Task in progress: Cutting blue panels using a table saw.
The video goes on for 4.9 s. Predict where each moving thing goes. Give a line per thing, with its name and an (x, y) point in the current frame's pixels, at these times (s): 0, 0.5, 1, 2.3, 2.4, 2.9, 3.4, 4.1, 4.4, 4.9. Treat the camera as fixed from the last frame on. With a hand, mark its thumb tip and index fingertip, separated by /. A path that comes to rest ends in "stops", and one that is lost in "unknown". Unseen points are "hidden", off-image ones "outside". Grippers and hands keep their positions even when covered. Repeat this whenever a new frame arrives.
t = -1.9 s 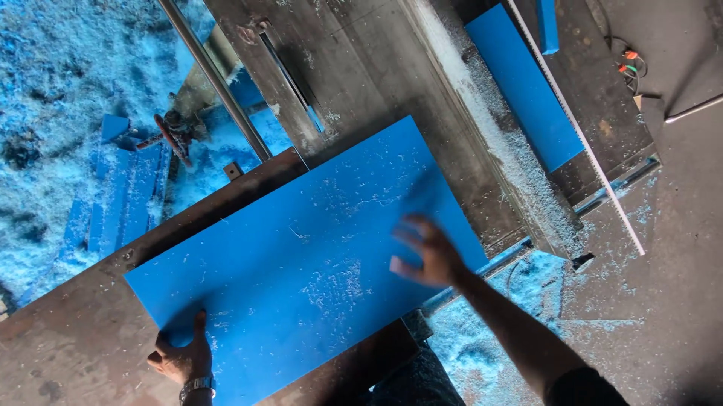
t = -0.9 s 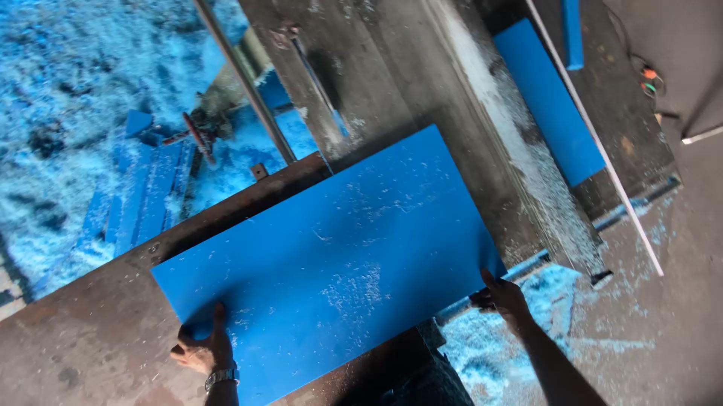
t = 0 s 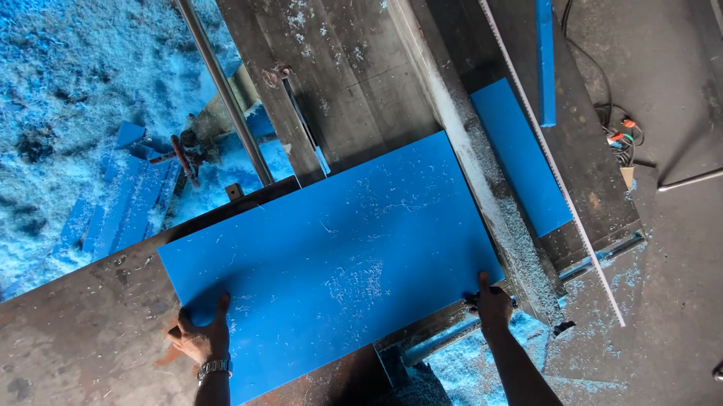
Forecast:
large blue plastic panel: (336, 264) (335, 261) (344, 240) (348, 216) (349, 214) (345, 210) (342, 200) (332, 186) (330, 181) (325, 177)
rusty metal sliding saw table: (124, 338) (124, 338) (124, 338) (142, 326) (141, 326) (139, 327) (134, 317) (134, 298) (141, 292) (138, 287)
left hand: (224, 299)/(183, 308) (225, 299)/(181, 307) (246, 300)/(196, 291) (308, 330)/(278, 288) (306, 327)/(276, 285) (304, 319)/(273, 278) (300, 311)/(268, 270) (294, 299)/(262, 259) (292, 296)/(259, 253) (288, 293)/(254, 247)
right hand: (482, 273)/(472, 296) (482, 266)/(473, 287) (464, 271)/(483, 250) (445, 264)/(445, 216) (444, 262)/(445, 215) (442, 255)/(441, 207) (440, 245)/(438, 200) (435, 231)/(433, 186) (435, 226)/(432, 180) (429, 218)/(427, 173)

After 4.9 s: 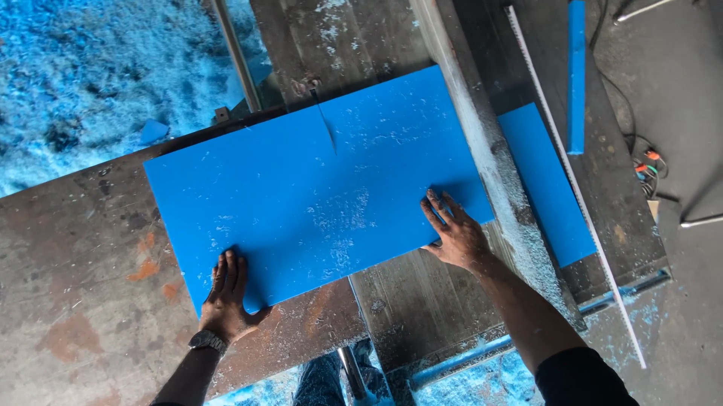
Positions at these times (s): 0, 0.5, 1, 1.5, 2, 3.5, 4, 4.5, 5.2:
large blue plastic panel: (322, 194) (316, 178) (315, 161) (306, 141) (299, 122) (193, 105) (187, 106) (199, 108) (208, 89)
rusty metal sliding saw table: (119, 282) (119, 269) (112, 267) (105, 256) (108, 238) (104, 205) stops
left hand: (270, 305)/(242, 255) (266, 290)/(237, 240) (261, 276)/(230, 225) (253, 257)/(219, 207) (250, 237)/(216, 187) (201, 192)/(156, 152) (195, 189)/(150, 150) (210, 189)/(170, 149) (188, 134)/(173, 112)
right hand: (424, 248)/(425, 203) (421, 235)/(421, 187) (418, 218)/(415, 170) (411, 197)/(406, 146) (407, 177)/(402, 126) (397, 43)/(401, 39) (336, 242)/(335, 238) unknown

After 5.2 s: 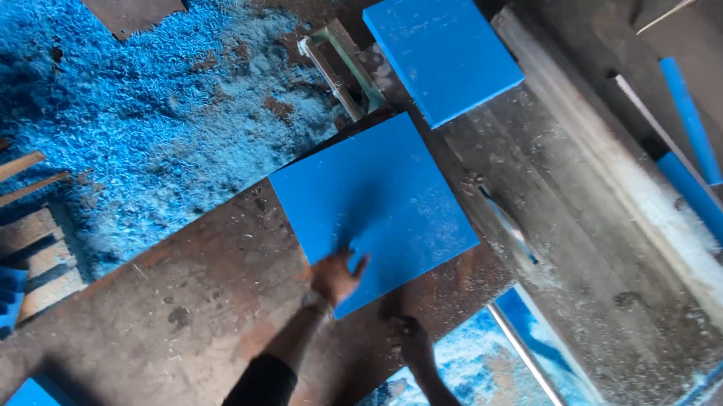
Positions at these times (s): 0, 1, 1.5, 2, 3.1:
large blue plastic panel: (375, 212) (396, 271) (407, 336) outside (687, 318)
left hand: (366, 259)/(343, 239) (326, 293)/(305, 294) (339, 321)/(326, 317) outside/(512, 381) outside/(540, 397)
right hand: (394, 323)/(392, 320) (459, 334)/(446, 345) outside unknown

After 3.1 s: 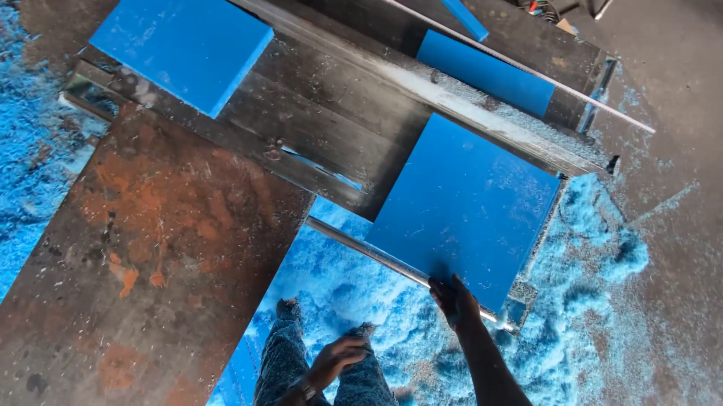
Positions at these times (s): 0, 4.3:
large blue plastic panel: (465, 212) (432, 203)
left hand: (360, 352)/(363, 344) (359, 362)/(360, 369)
right hand: (456, 275)/(444, 273) (478, 340)/(472, 342)

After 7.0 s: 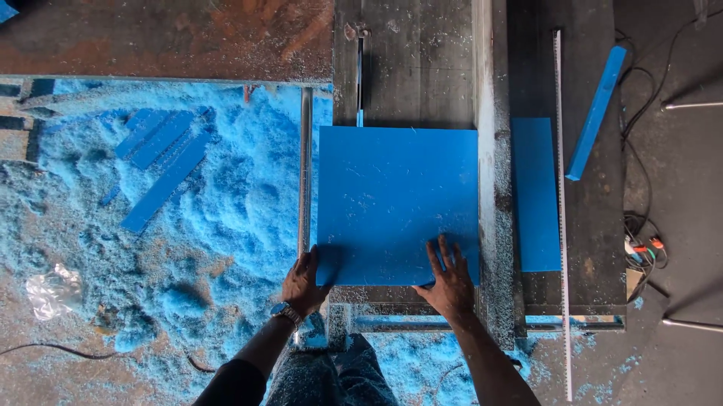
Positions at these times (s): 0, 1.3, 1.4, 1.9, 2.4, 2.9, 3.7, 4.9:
large blue plastic panel: (398, 206) (393, 192) (392, 190) (391, 189) (391, 185) (390, 187) (394, 176) (392, 173)
left hand: (335, 278)/(313, 245) (407, 260)/(412, 223) (409, 260)/(413, 223) (406, 265)/(412, 222) (407, 262)/(411, 218) (409, 266)/(413, 221) (414, 242)/(418, 209) (416, 240)/(418, 201)
right hand: (412, 289)/(429, 244) (412, 278)/(427, 230) (412, 277)/(427, 230) (410, 276)/(424, 227) (411, 272)/(426, 225) (410, 272)/(425, 222) (411, 252)/(429, 213) (411, 253)/(425, 201)

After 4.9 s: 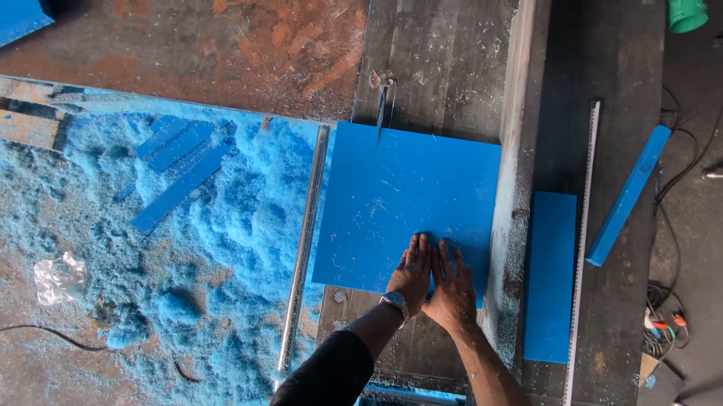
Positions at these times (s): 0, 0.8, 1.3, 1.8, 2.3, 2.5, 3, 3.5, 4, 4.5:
large blue plastic panel: (407, 213) (410, 200) (407, 209) (406, 203) (409, 201) (406, 198) (406, 201) (408, 201) (408, 198) (405, 190)
left hand: (420, 282)/(429, 243) (294, 206)/(297, 213) (297, 108)/(305, 118) (298, 103)/(303, 112) (300, 112)/(305, 124) (314, 164)/(319, 181) (328, 212)/(325, 214) (330, 210)/(325, 211) (329, 206)/(325, 207) (393, 286)/(400, 246)
right hand: (412, 295)/(435, 245) (413, 285)/(434, 234) (414, 292)/(436, 234) (412, 286)/(433, 227) (413, 287)/(433, 226) (412, 286)/(433, 230) (412, 286)/(432, 231) (413, 287)/(434, 232) (412, 283)/(435, 226) (410, 274)/(434, 220)

